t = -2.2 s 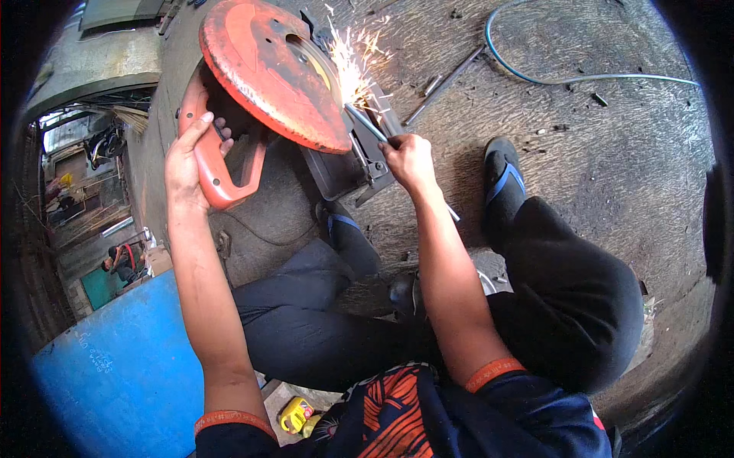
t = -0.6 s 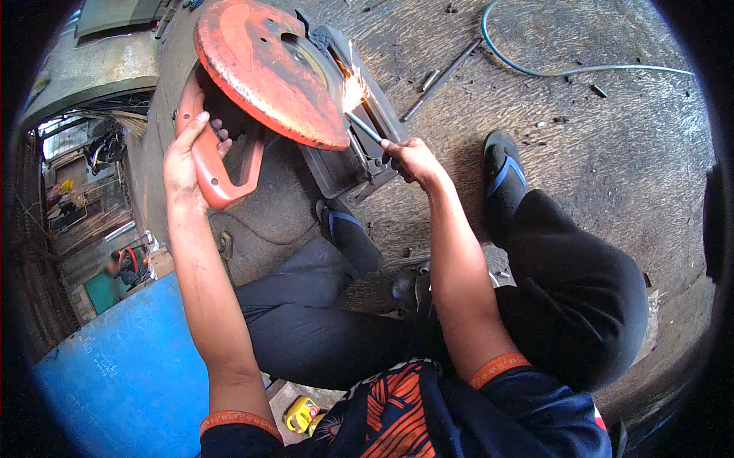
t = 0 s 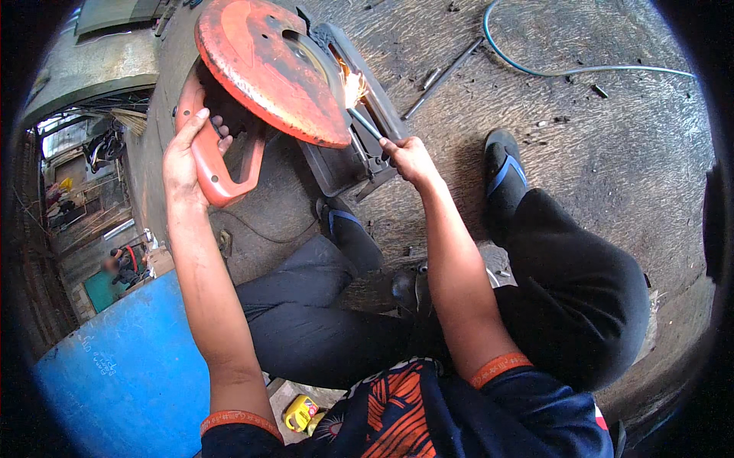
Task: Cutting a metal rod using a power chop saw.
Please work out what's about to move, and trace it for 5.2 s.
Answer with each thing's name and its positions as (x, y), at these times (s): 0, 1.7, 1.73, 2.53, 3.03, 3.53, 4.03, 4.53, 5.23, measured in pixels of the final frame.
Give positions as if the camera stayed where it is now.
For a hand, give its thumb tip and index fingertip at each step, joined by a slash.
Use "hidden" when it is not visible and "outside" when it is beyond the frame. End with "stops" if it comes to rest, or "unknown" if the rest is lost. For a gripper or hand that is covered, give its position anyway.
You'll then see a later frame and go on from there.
short metal rod: (400, 159) (412, 149) (411, 149) (418, 149) (419, 155) (409, 156) (407, 152) (390, 158) (393, 163)
right hand: (381, 142)/(387, 160) (387, 135)/(393, 132) (387, 136)/(393, 133) (394, 130)/(393, 147) (390, 138)/(396, 154) (382, 141)/(392, 148) (391, 133)/(389, 146) (381, 144)/(380, 158) (378, 147)/(377, 158)

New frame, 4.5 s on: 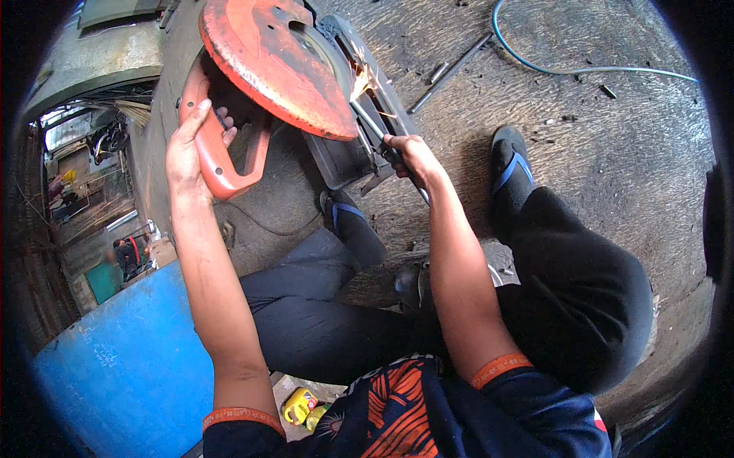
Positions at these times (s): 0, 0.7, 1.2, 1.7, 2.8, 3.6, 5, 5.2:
short metal rod: (396, 152) (399, 157) (406, 148) (397, 156) (401, 153) (395, 155) (435, 73) (433, 75)
right hand: (387, 138)/(386, 152) (383, 141)/(383, 152) (395, 131)/(390, 146) (386, 137)/(384, 152) (382, 141)/(386, 141) (382, 139)/(378, 149) (398, 75)/(408, 75) (397, 80)/(404, 80)

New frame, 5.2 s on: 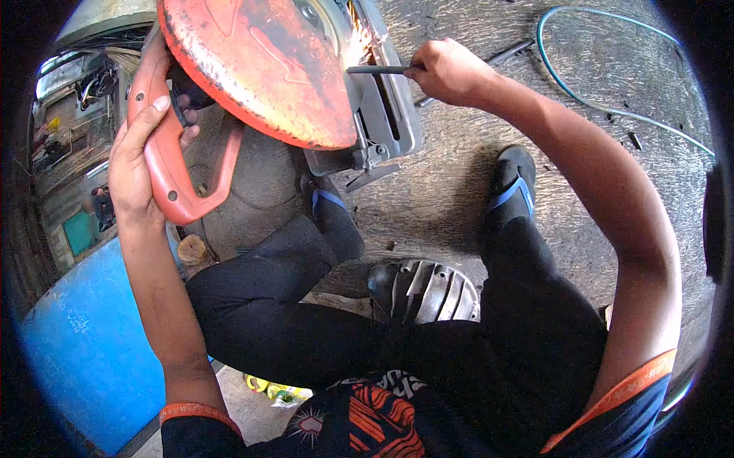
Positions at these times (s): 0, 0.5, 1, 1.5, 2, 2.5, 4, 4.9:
short metal rod: (459, 76) (461, 79) (468, 80) (463, 68) (463, 68) (463, 70) (447, 112) (453, 101)
right hand: (414, 71)/(422, 72) (416, 76)/(423, 76) (424, 78)/(432, 76) (415, 71)/(431, 73) (409, 72)/(426, 70) (410, 70)/(423, 67) (409, 99)/(417, 104) (412, 92)/(415, 87)

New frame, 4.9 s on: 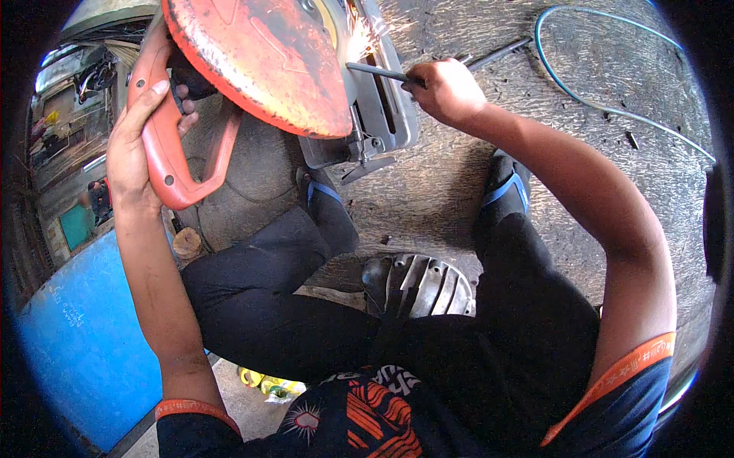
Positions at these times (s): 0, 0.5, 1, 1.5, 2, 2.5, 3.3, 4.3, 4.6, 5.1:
short metal rod: (450, 95) (458, 86) (456, 68) (459, 57) (458, 51) (468, 61) (453, 67) (456, 48) (457, 45) (452, 39)
right hand: (409, 85)/(412, 81) (417, 76)/(413, 72) (409, 71)/(414, 69) (415, 64)/(418, 62) (416, 60)/(414, 56) (420, 62)/(427, 62) (407, 67)/(417, 67) (419, 58)/(407, 50) (418, 53)/(405, 46) (415, 52)/(400, 42)

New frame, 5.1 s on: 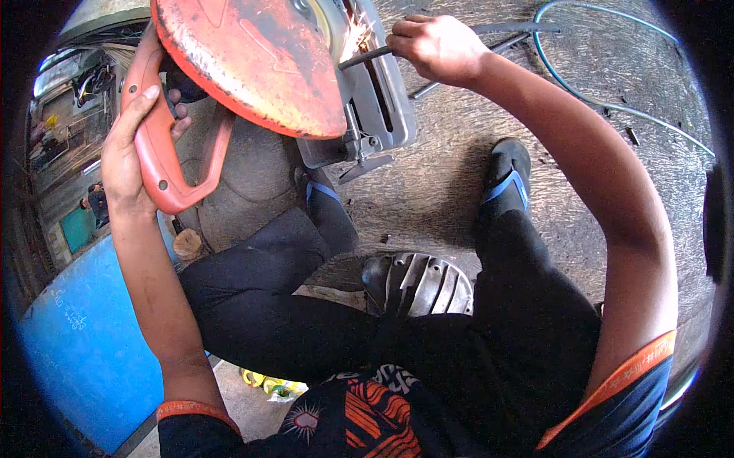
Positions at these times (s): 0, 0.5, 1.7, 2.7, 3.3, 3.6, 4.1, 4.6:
short metal rod: (447, 35) (447, 36) (461, 110) (434, 109) (436, 106) (466, 84) (460, 83) (447, 42)
right hand: (410, 49)/(394, 40) (410, 48)/(394, 40) (435, 95)/(432, 110) (402, 101)/(399, 97) (410, 99)/(398, 87) (432, 79)/(432, 74) (426, 78)/(423, 76) (411, 51)/(410, 48)

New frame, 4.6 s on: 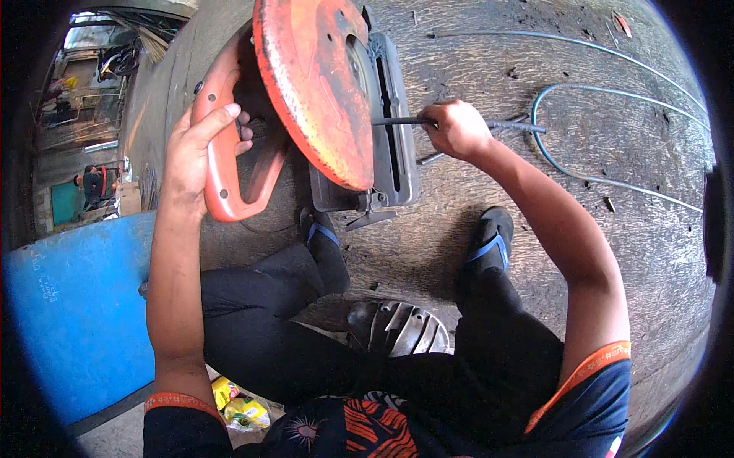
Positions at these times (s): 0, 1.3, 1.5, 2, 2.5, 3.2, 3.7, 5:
short metal rod: (461, 121) (481, 149) (487, 139) (246, 196) (143, 217) (99, 150) (95, 169) (148, 108)
orange chop saw: (307, 117) (317, 104) (320, 108) (306, 84) stops
left hand: (233, 106)/(235, 97) (236, 106)/(237, 96) (246, 107)/(243, 93) (175, 205)/(203, 139) (121, 153)/(159, 131) (60, 159)/(86, 145) (50, 188)/(77, 187) (100, 137)/(120, 127)
right hand: (431, 125)/(430, 122) (452, 143)/(451, 140) (469, 120)/(471, 131) (237, 95)/(241, 117) (186, 308)/(200, 293) (148, 161)/(141, 161) (143, 156)/(138, 162) (204, 65)/(211, 61)

